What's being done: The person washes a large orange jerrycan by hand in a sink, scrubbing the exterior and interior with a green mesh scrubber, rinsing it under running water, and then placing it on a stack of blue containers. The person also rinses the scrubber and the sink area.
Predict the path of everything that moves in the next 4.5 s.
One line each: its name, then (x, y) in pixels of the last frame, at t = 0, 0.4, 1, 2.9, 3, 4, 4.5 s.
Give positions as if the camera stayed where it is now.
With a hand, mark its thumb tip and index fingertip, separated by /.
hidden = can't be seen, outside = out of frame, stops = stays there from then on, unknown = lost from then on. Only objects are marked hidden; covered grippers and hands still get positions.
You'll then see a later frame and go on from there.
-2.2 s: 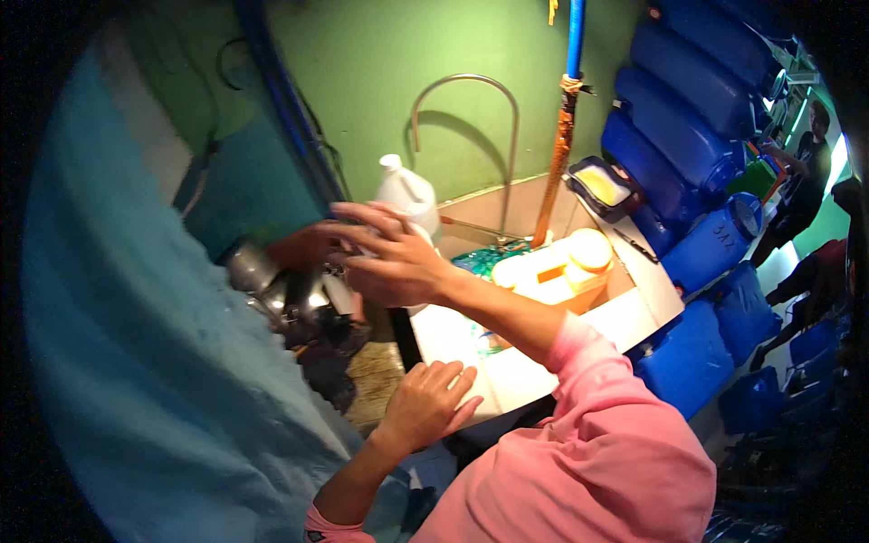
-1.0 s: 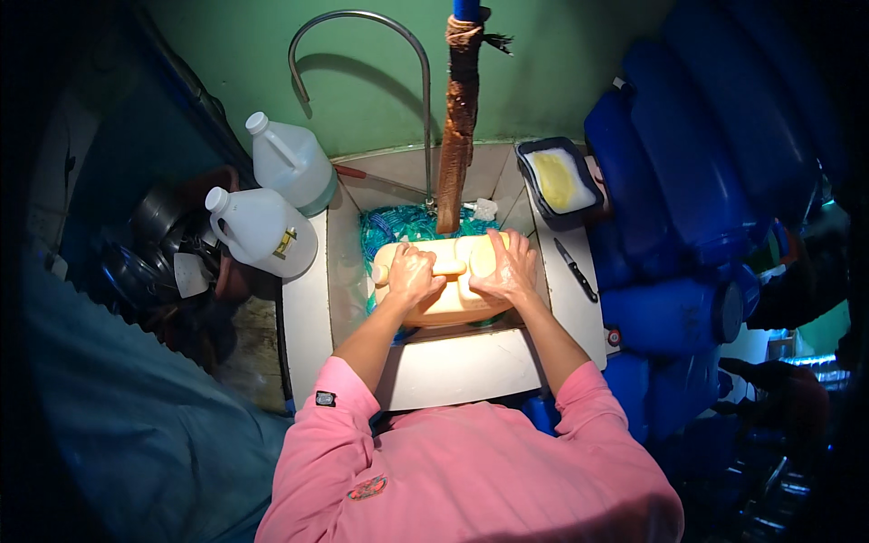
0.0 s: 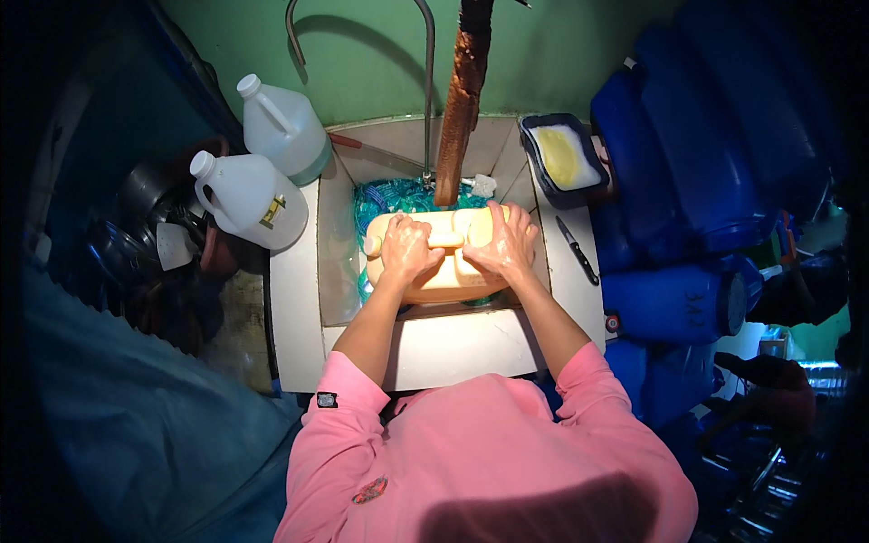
orange jerrycan: (445, 257) (451, 258) (454, 255) (441, 259) (440, 259) (438, 244) (441, 238)
hose with brown cloth sleeve: (460, 109) (460, 109) (460, 109) (460, 109) (460, 109) (460, 109) (480, 83)
small cream screw cap: (372, 246) (372, 246) (372, 246) hidden hidden (377, 233) (380, 228)
left hand: (436, 250)/(422, 240) (435, 251)/(421, 240) (424, 254)/(414, 242) (391, 231)/(379, 218) (390, 234)/(380, 223) (387, 227)/(373, 219) (391, 228)/(378, 216)
right hand: (471, 249)/(493, 203) (503, 285)/(490, 269) (457, 233)/(474, 202) (471, 256)/(478, 205) (470, 254)/(479, 204) (474, 210)/(489, 189) (416, 186)/(432, 178)

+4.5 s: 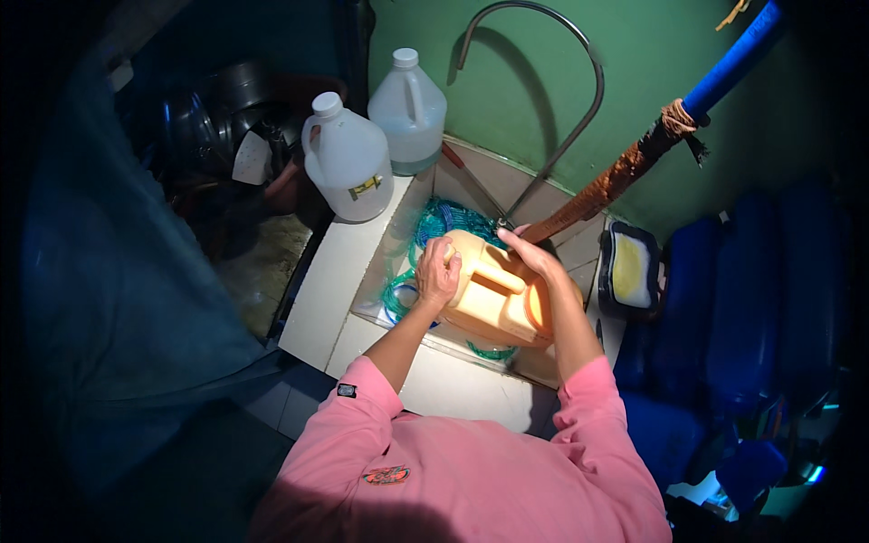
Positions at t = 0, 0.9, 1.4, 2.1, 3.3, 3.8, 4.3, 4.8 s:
hose with brown cloth sleeve: (608, 183) (590, 192) (578, 187) (571, 175) (577, 178) (580, 179) (586, 181) (588, 180)
small cream screw cap: (449, 254) hidden hidden (444, 257) (436, 250) (412, 226) (412, 235) (413, 235)
left hand: (455, 257)/(449, 240) (457, 246)/(439, 242) (450, 252)/(438, 245) (444, 265)/(443, 248) (445, 249)/(429, 248) (417, 221)/(412, 220) (409, 217)/(411, 224) (420, 216)/(419, 225)
right hand: (496, 233)/(509, 230) (473, 217)/(477, 227) (470, 219)/(470, 233) stops

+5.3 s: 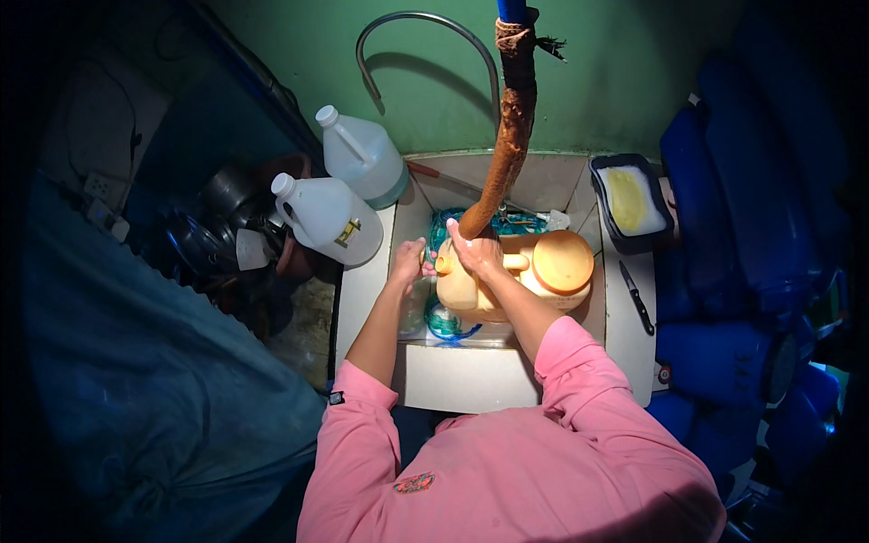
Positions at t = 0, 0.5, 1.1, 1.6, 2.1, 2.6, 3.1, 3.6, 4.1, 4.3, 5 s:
hose with brown cloth sleeve: (513, 138) (513, 139) (513, 139) (506, 143) (480, 140) (477, 140) (475, 140) (474, 140) (481, 156) (499, 167) (507, 136)
left hand: (420, 235)/(424, 247) (408, 236)/(417, 253) (428, 244)/(427, 259) (440, 246)/(441, 271) (441, 266)/(437, 251) (438, 254)/(436, 247) (433, 255)/(428, 260) (431, 262)/(426, 261) (465, 270)/(456, 241) (474, 262)/(475, 238) (516, 275)/(495, 262)
right hand: (451, 221)/(464, 233) (451, 222)/(464, 234) (451, 222)/(464, 234) (445, 223)/(459, 237) (442, 223)/(452, 224) (440, 223)/(449, 221) (440, 223)/(449, 219) (439, 224)/(448, 222) (396, 254)/(417, 237) (419, 292)/(447, 279) (500, 246)/(514, 239)

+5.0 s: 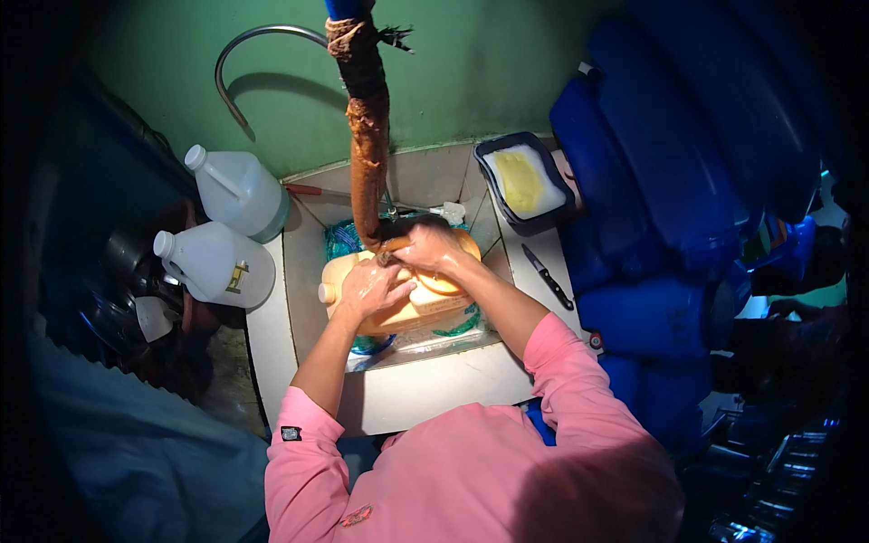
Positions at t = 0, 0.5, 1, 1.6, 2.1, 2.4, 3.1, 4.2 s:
yellow sponge: (517, 179) (510, 170) (456, 228) (455, 246) (395, 312) (379, 255) (362, 268) (411, 320)
left hand: (416, 282)/(392, 273) (409, 282)/(392, 279) (412, 281)/(393, 276) (397, 273)/(385, 274) (409, 330)/(393, 305) (405, 283)/(398, 257) (380, 273)/(357, 255) (374, 305)/(393, 302)
right hand: (393, 256)/(407, 244) (511, 183)/(511, 153) (442, 241)/(445, 227) (441, 255)/(441, 244) (399, 263)/(401, 258) (399, 281)/(402, 270) (400, 282)/(402, 269) (396, 281)/(399, 262)

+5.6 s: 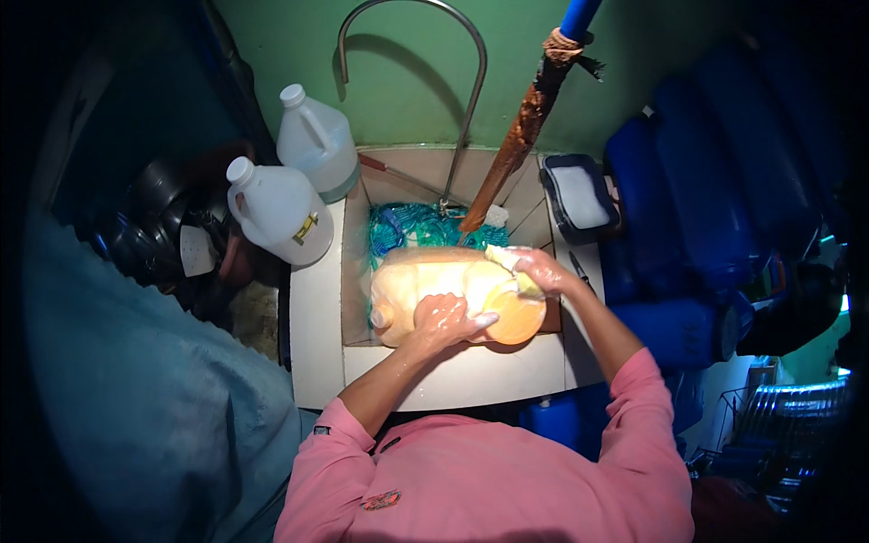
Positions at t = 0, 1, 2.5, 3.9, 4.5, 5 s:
orange jerrycan: (458, 297) (451, 308) (436, 294) (460, 256) (471, 263) (466, 256)
hose with brown cloth sleeve: (516, 147) (516, 147) (516, 147) (523, 139) (498, 155) (493, 151)
small cream screw cap: (380, 318) (380, 318) hidden hidden (426, 227) (412, 241)
yellow sponge: (513, 267) (373, 271) (536, 232) (576, 192) stops
left hand: (496, 323)/(455, 320) (488, 406)/(453, 397) (280, 344)/(305, 357) (416, 247)/(406, 229) (426, 243)/(417, 228) (416, 243)/(403, 237)
right hand: (496, 278)/(490, 257) (385, 283)/(369, 262) (533, 222)/(527, 216) (439, 211)/(451, 222) (426, 210)/(433, 219) (408, 207)/(420, 217)

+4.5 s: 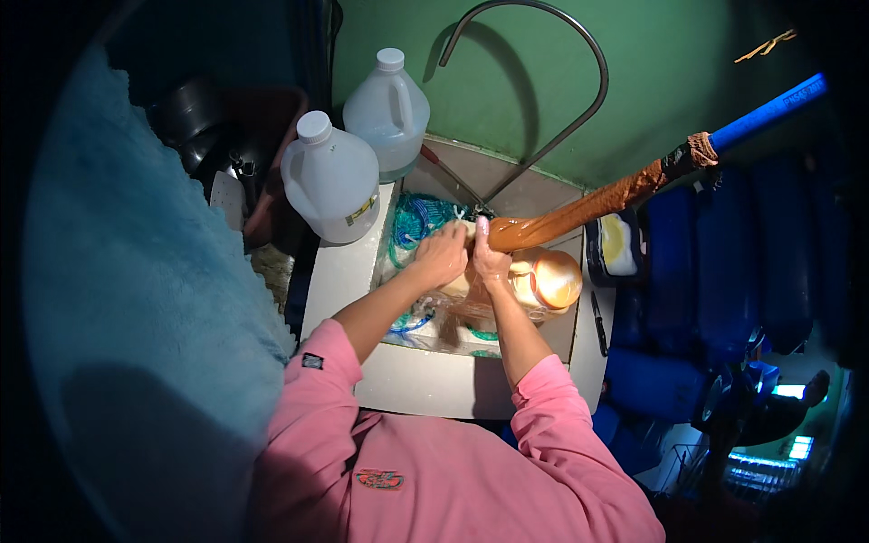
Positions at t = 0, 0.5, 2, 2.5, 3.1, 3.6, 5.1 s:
hose with brown cloth sleeve: (595, 205) (596, 202) (575, 206) (588, 204) (583, 203) (585, 202) (610, 204)
small cream screw cap: (466, 232) (448, 243) (437, 250) (430, 232) (433, 236) (436, 240) hidden
left hand: (464, 250)/(457, 232) (456, 248)/(440, 236) (433, 261)/(446, 243) (432, 237)/(439, 228) (447, 257)/(446, 238) (448, 253)/(433, 249) (470, 267)/(484, 238)
right hand: (477, 219)/(476, 227) (462, 211)/(467, 223) (462, 239)/(466, 228) (467, 233)/(469, 219) (465, 243)/(465, 238) (460, 239)/(467, 240) (500, 226)/(503, 221)

